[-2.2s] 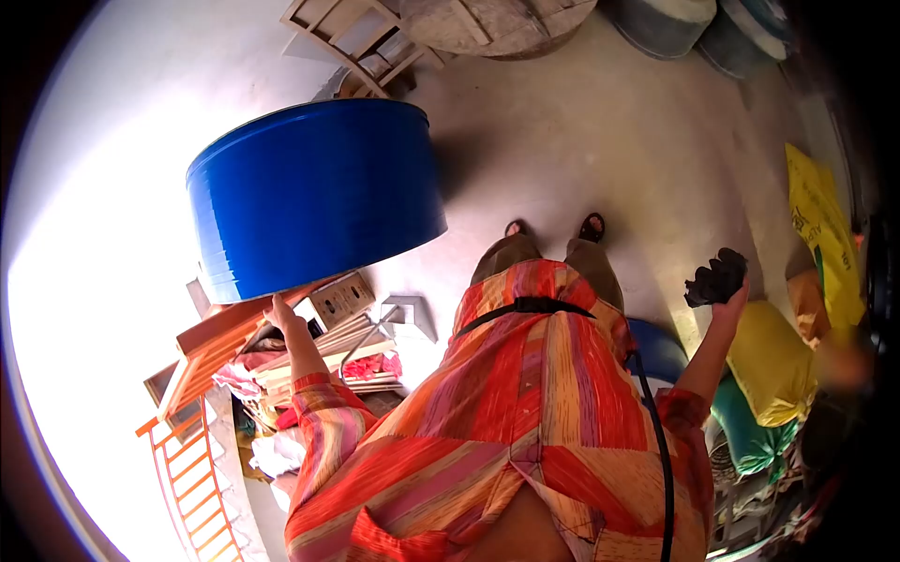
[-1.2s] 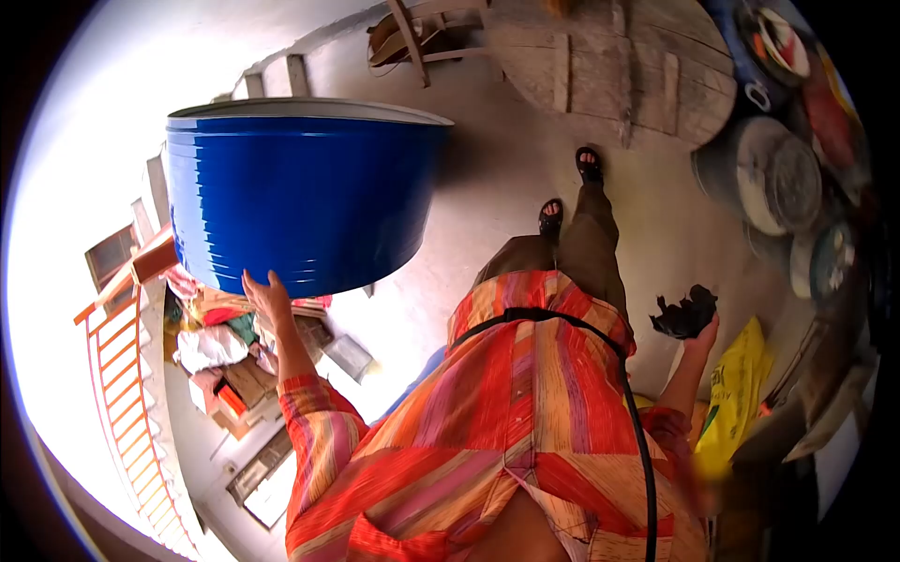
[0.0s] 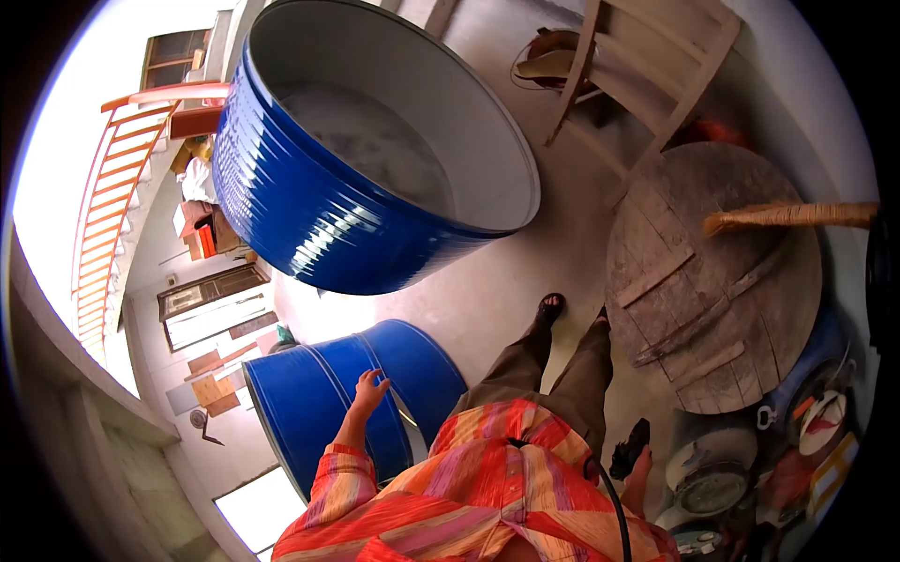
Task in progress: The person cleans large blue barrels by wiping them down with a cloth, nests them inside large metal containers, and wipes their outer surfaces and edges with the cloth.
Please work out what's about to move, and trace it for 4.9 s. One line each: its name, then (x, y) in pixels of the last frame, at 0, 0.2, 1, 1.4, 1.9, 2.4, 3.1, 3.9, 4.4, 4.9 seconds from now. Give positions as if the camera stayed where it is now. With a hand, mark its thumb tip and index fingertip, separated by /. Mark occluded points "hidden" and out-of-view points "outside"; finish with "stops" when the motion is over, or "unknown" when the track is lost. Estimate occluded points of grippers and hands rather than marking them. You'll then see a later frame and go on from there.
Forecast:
black cloth: (630, 450) (634, 449) (674, 398) (475, 394) (351, 442) (337, 463) (324, 505) (343, 500) (346, 463) (370, 482)
left hand: (389, 380)/(379, 370) (396, 385)/(388, 374) (421, 403)/(412, 393) (409, 428)/(400, 415) (387, 465)/(384, 457) (330, 461)/(331, 456) (320, 516)/(323, 509) (332, 499)/(337, 504) (338, 457)/(338, 464) (364, 482)/(369, 479)
right hand: (648, 444)/(641, 444) (653, 443)/(646, 444) (688, 376)/(685, 376) (451, 378)/(455, 368) (329, 430)/(334, 430) (330, 465)/(334, 462) (291, 464)/(293, 461) (290, 460)/(292, 456) stops

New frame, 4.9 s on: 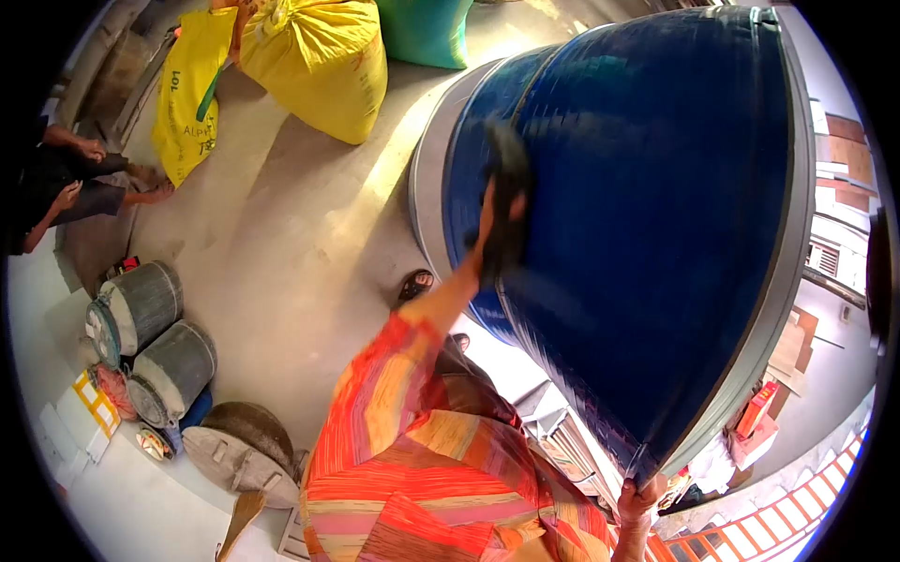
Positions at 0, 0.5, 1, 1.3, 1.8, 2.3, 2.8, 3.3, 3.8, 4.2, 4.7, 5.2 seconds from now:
black cloth: (508, 183) (528, 111) (488, 206) (481, 295) (480, 286) (501, 336) (534, 367) (487, 316) (569, 394) (519, 368) (570, 410) (615, 434)
left hand: (523, 195)/(519, 175) (546, 98)/(547, 98) (504, 221)/(496, 204) (490, 292)/(488, 284) (514, 305)/(499, 284) (516, 342)/(500, 327) (543, 372)/(530, 361) (517, 327)/(494, 309) (574, 395)/(562, 389) (546, 370)/(529, 360) (562, 412)/(554, 401) (636, 434)/(624, 431)
right hand: (623, 480)/(632, 474) (621, 486)/(632, 479) (622, 476)/(630, 474) (629, 471)/(635, 469) (636, 472)/(644, 449) (635, 477)/(645, 443) (628, 477)/(635, 444) (633, 497)/(654, 448) (637, 490)/(644, 462) (661, 474)/(664, 455) (671, 472)/(676, 448) (680, 465)/(678, 447)

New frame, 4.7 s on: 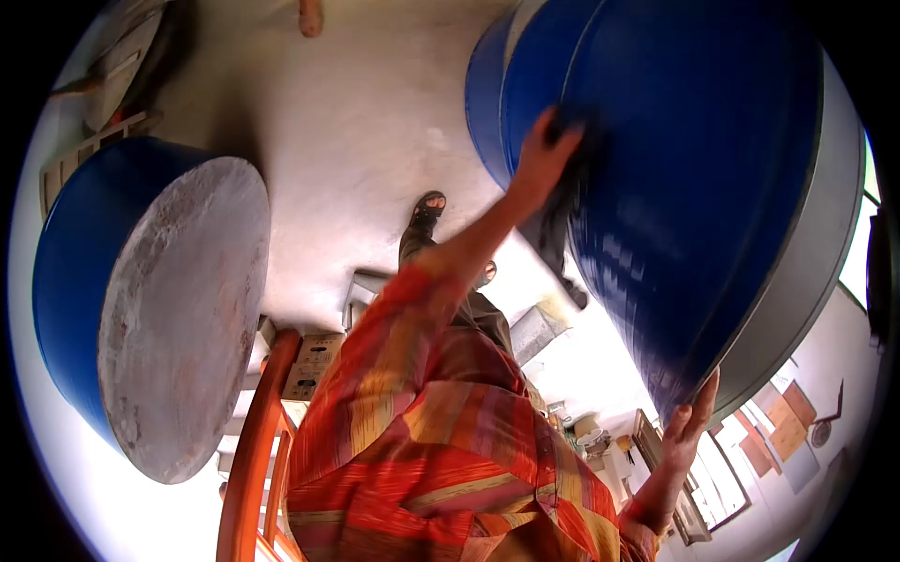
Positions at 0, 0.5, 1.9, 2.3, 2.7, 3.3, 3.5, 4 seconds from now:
black cloth: (571, 155) (620, 248) (540, 209) (579, 313) (544, 223) (601, 315) (565, 298) (626, 330)
left hand: (575, 128)/(568, 117) (633, 300)/(629, 263) (565, 223)/(555, 208) (595, 317)/(589, 306) (564, 227)/(557, 209) (599, 314)/(591, 301) (584, 298)/(579, 288) (641, 329)/(633, 325)
right hand: (686, 405)/(701, 360) (668, 425)/(672, 389) (655, 445)/(681, 405) (659, 436)/(663, 415) (656, 435)/(663, 413) (669, 442)/(678, 421) (697, 430)/(701, 408) (705, 413)/(707, 408)

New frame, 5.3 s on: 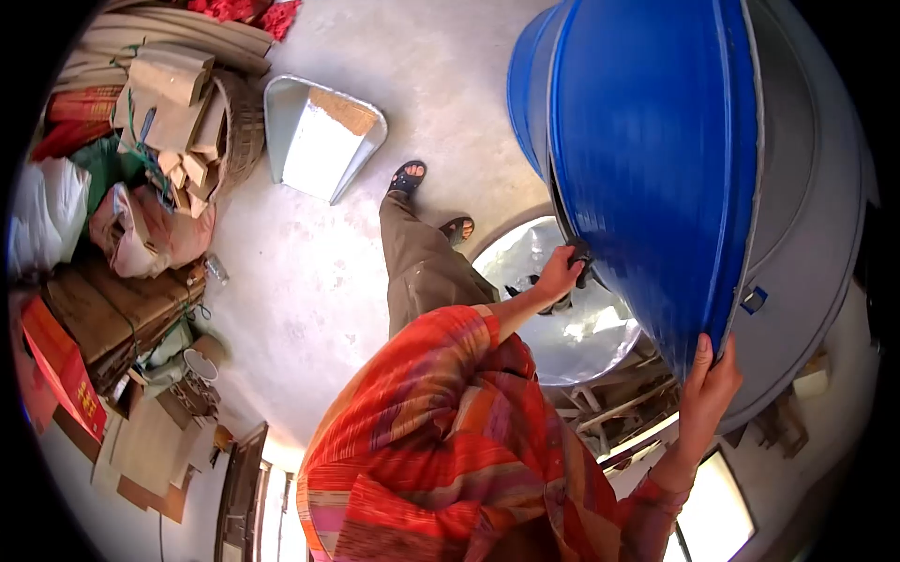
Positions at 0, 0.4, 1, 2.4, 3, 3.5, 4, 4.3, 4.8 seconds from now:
black cloth: (570, 273) (521, 84) (569, 271) outside hidden outside hidden outside hidden
left hand: (580, 265)/(576, 253) (548, 88)/(543, 85) (562, 253)/(555, 236) outside unknown
right hand: (709, 333)/(710, 337) (711, 333)/(711, 333) (708, 330)/(711, 326) (720, 298)/(726, 305) (716, 305)/(722, 298) (726, 281)/(733, 263) (753, 59)/(759, 45) unknown

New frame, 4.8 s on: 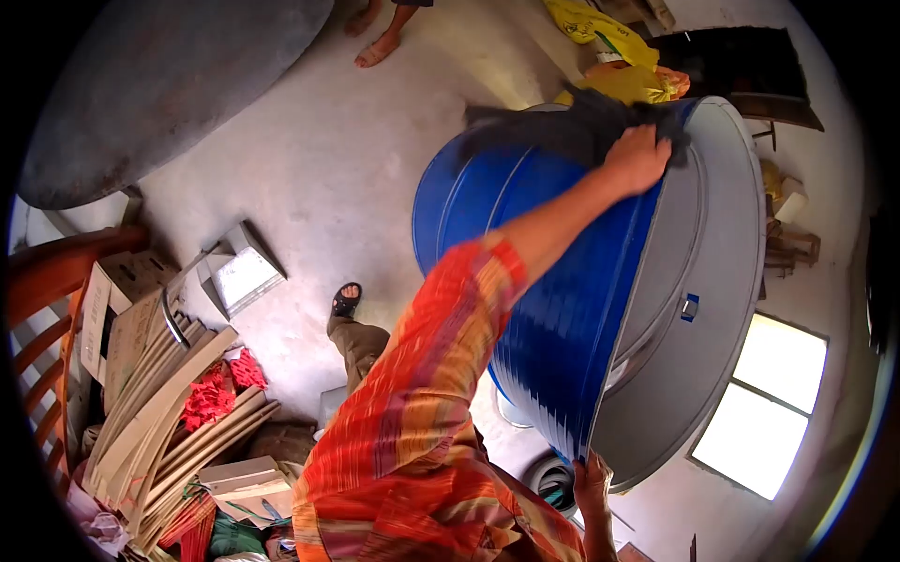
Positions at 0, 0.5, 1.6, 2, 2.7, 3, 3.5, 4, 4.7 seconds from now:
black cloth: (607, 129) (564, 244) (651, 96) (617, 38) hidden (495, 23) (626, 113) (674, 86) (666, 85)
left hand: (668, 141)/(652, 132) (613, 251)/(606, 231) (673, 106)/(660, 97) (601, 23)/(579, 17) unknown
right hand: (578, 463)/(582, 444) (577, 462)/(583, 444) (581, 373)/(587, 351) (580, 362)/(589, 339) (575, 363)/(583, 340) (606, 370)/(617, 332) (635, 242)/(650, 226) (625, 236)/(628, 242) (612, 253)/(622, 243)

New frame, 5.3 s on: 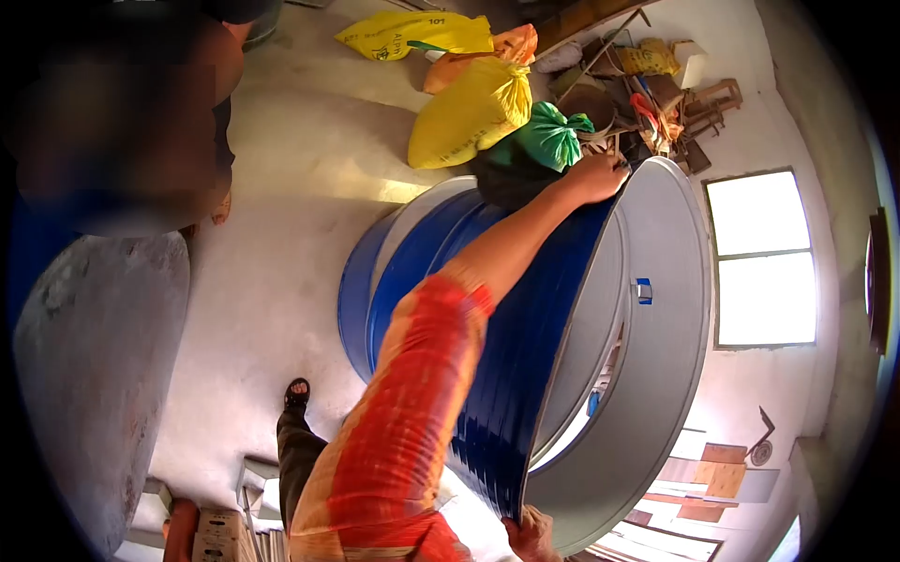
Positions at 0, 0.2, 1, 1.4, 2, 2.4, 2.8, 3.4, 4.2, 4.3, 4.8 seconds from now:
black cloth: (532, 171) (520, 236) (486, 318) (383, 471) (301, 553) (294, 558) outside outside outside outside outside
left hand: (627, 173)/(615, 176) (562, 292)/(573, 267) (539, 344)/(543, 316) (390, 470)/(381, 442) (296, 551)/(286, 535) (280, 557)/(267, 538) outside/(214, 549) outside outside outside outside
right hand: (506, 525)/(512, 513) (508, 528)/(514, 518) (511, 512)/(513, 503) (509, 533)/(528, 506) (527, 532)/(544, 505) (549, 539)/(570, 518) outside unknown

